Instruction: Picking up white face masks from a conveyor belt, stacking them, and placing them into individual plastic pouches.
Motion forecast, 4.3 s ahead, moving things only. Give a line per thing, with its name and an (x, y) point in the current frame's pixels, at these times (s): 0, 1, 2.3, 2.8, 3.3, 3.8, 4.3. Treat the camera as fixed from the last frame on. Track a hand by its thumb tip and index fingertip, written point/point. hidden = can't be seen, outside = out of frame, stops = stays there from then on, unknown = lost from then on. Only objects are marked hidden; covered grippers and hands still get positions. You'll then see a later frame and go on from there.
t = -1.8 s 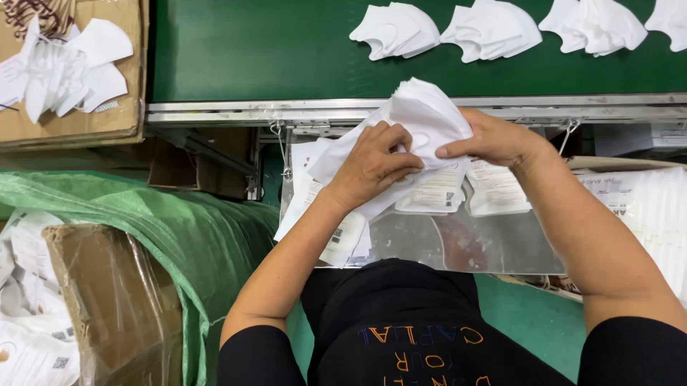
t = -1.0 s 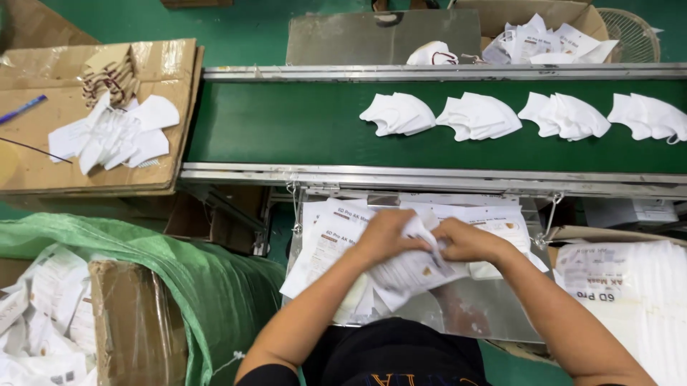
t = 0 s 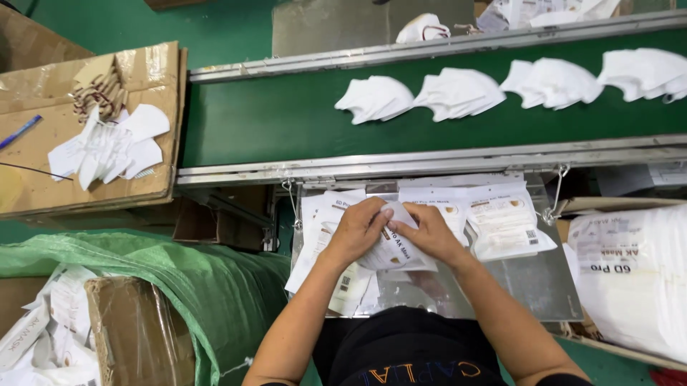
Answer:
printed white plastic pouch: (393, 242) (428, 220) (422, 222) stops
stack of white face masks: (462, 93) (462, 93) (405, 112) (435, 125) (419, 132) (421, 132) (432, 145)
left hand: (390, 212)/(385, 214) (421, 200)/(405, 177) (382, 91)/(394, 116) (432, 152)/(433, 97) (412, 169)/(407, 107) (418, 165)/(412, 112) (426, 152)/(426, 107)
right hand: (390, 226)/(391, 220) (568, 132)/(598, 117) (404, 139)/(422, 101) (430, 149)/(460, 82) (420, 163)/(430, 110) (424, 158)/(437, 105) (427, 145)/(434, 135)

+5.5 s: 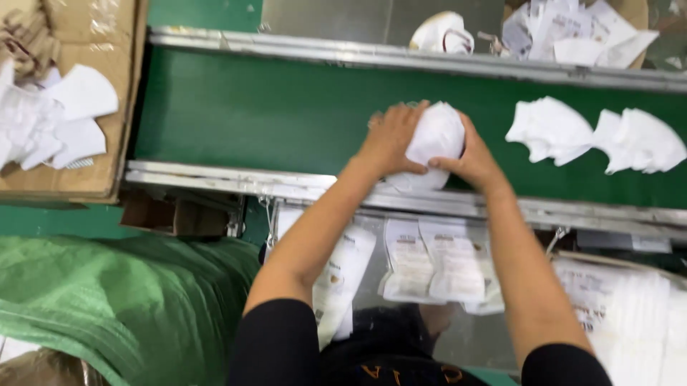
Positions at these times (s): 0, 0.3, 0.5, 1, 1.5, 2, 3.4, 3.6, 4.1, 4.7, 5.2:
stack of white face masks: (433, 143) (426, 145) (413, 143) (402, 140) (401, 140) (418, 165) (440, 243) (428, 219) (417, 205) (407, 208) (401, 234)
printed white plastic pouch: (335, 284) (335, 284) (335, 284) (335, 284) (335, 284) (324, 268) (360, 248) (362, 280) (380, 263) (374, 260) (379, 282)
left hand: (417, 173)/(424, 100) (410, 178)/(413, 110) (401, 180)/(396, 100) (389, 181)/(402, 105) (391, 151)/(397, 109) (333, 226)/(329, 216) (381, 248)/(386, 240) (393, 261)/(393, 252) (399, 249)/(399, 242) (393, 238)/(372, 197) (389, 264)/(379, 229)
right hand: (430, 164)/(448, 111) (420, 157)/(441, 125) (403, 163)/(423, 124) (387, 162)/(409, 114) (382, 157)/(404, 119) (433, 166)/(430, 148) (431, 233)/(422, 197) (431, 221)/(419, 192) (419, 230)/(408, 197) (419, 245)/(409, 219) (422, 274)/(410, 259)

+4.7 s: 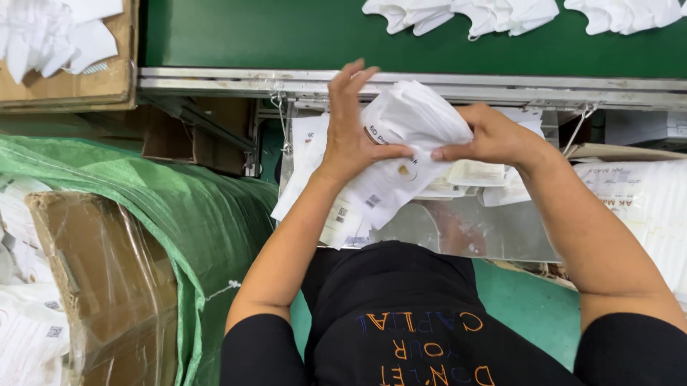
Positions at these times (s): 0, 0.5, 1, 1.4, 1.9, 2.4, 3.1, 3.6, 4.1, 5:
stack of white face masks: (424, 118) (418, 147) (417, 168) hidden hidden hidden hidden hidden hidden hidden
printed white plastic pouch: (389, 166) (395, 193) (403, 198) (400, 165) (406, 176) (368, 135) (458, 161) stops
stack of white face masks: (505, 15) (505, 15) (505, 15) (505, 15) (505, 15) (505, 15) (533, 11) (348, 18) (348, 26) (399, 22)
left hand: (408, 146)/(385, 100) (405, 175)/(394, 142) (421, 184)/(412, 157) (396, 149)/(394, 142) (398, 151)/(394, 151) (331, 104)/(336, 110) (430, 123)/(433, 102) outside/(255, 3) (323, 8)/(324, 20) (389, 77)/(382, 7)
right hand: (437, 157)/(427, 131) (440, 188)/(428, 175) (439, 188)/(427, 180) (430, 149)/(424, 133) (397, 168)/(405, 162) (451, 189)/(460, 169) (628, 17)/(649, 4) outside (346, 68)/(354, 3) (403, 63)/outside

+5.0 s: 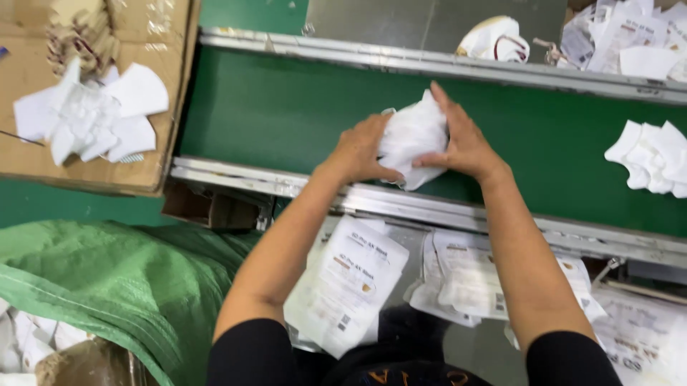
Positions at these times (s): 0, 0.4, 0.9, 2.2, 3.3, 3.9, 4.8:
stack of white face masks: (413, 139) (446, 149) (453, 174) (450, 152) (457, 240) (398, 257) (403, 243)
printed white plastic pouch: (346, 298) (346, 298) (346, 298) (346, 298) (346, 309) (379, 329) (390, 332)
left hand: (401, 178)/(397, 117) (437, 166)/(440, 120) (448, 172)/(443, 127) (434, 168)/(446, 113) (357, 258)/(355, 251) (366, 279)/(366, 273) (411, 296)/(414, 288)
right hand: (416, 171)/(434, 87) (425, 176)/(460, 92) (445, 154)/(448, 128) (427, 169)/(453, 116) (469, 229)/(489, 195) (384, 270)/(384, 231) (413, 241)/(414, 219)

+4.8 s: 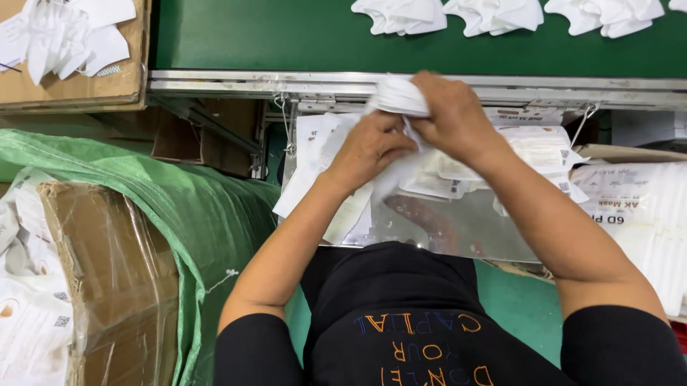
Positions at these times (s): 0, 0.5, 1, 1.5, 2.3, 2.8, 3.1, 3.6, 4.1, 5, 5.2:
stack of white face masks: (399, 102) (406, 112) (415, 141) hidden hidden hidden hidden hidden hidden hidden hidden
printed white plastic pouch: (389, 166) (390, 161) (405, 179) (412, 175) (422, 192) (422, 116) (459, 134) (448, 175) outside hidden hidden
pile of filled mask pouches: (526, 155) (526, 155) (526, 155) (526, 155) (526, 155) (526, 155) (484, 153) (433, 202) outside hidden hidden
stack of white face masks: (494, 15) (494, 15) (494, 15) (494, 15) (494, 15) (494, 15) (494, 15) (494, 15) (494, 15) (494, 15) (397, 2)
left hand: (409, 157)/(412, 147) (408, 143)/(386, 101) (419, 164)/(399, 137) (404, 146)/(402, 144) (427, 154)/(422, 153) (384, 86)/(385, 93) (440, 139)/(404, 124) (444, 207)/(404, 148) outside (189, 10)/outside (185, 17)/(154, 18)
right hand: (410, 114)/(410, 85) (421, 141)/(408, 114) (424, 169)/(411, 155) (436, 150)/(431, 120) (427, 177)/(430, 167) (577, 154)/(583, 154) (524, 144)/(539, 135) (427, 190)/(431, 169) unknown

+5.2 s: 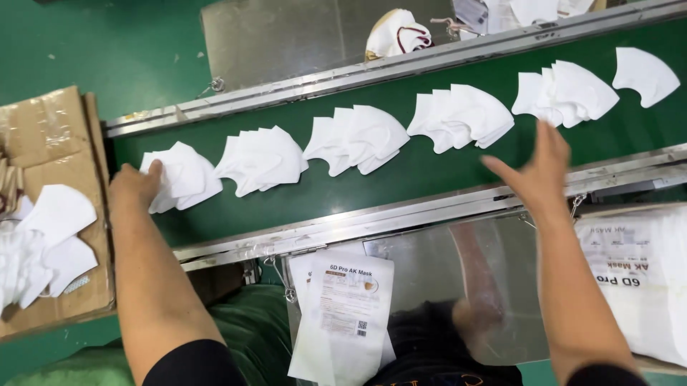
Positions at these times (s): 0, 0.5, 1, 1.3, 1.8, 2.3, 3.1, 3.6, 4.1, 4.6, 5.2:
stack of white face masks: (354, 139) (278, 147) (259, 148) (311, 153) (394, 164) (395, 150) (378, 182) (393, 170) (427, 175) (421, 249) (424, 262)
left hand: (156, 159)/(128, 166) (169, 173)/(152, 177) (193, 175)/(184, 173) (267, 170)/(267, 157) (383, 216)/(369, 168) (387, 204)/(380, 157) (365, 221)/(339, 166) (376, 216)/(352, 170) (321, 271)/(308, 239) (411, 322)/(401, 272) (407, 331)/(407, 293)
right hand: (486, 163)/(530, 126) (347, 151)/(360, 118) (266, 172)/(254, 139) (297, 221)/(292, 163) (370, 233)/(373, 148) (381, 213)/(396, 142) (352, 214)/(349, 170) (373, 204)/(378, 181) (411, 260)/(417, 243) (417, 325)/(422, 272) (409, 332)/(412, 282)

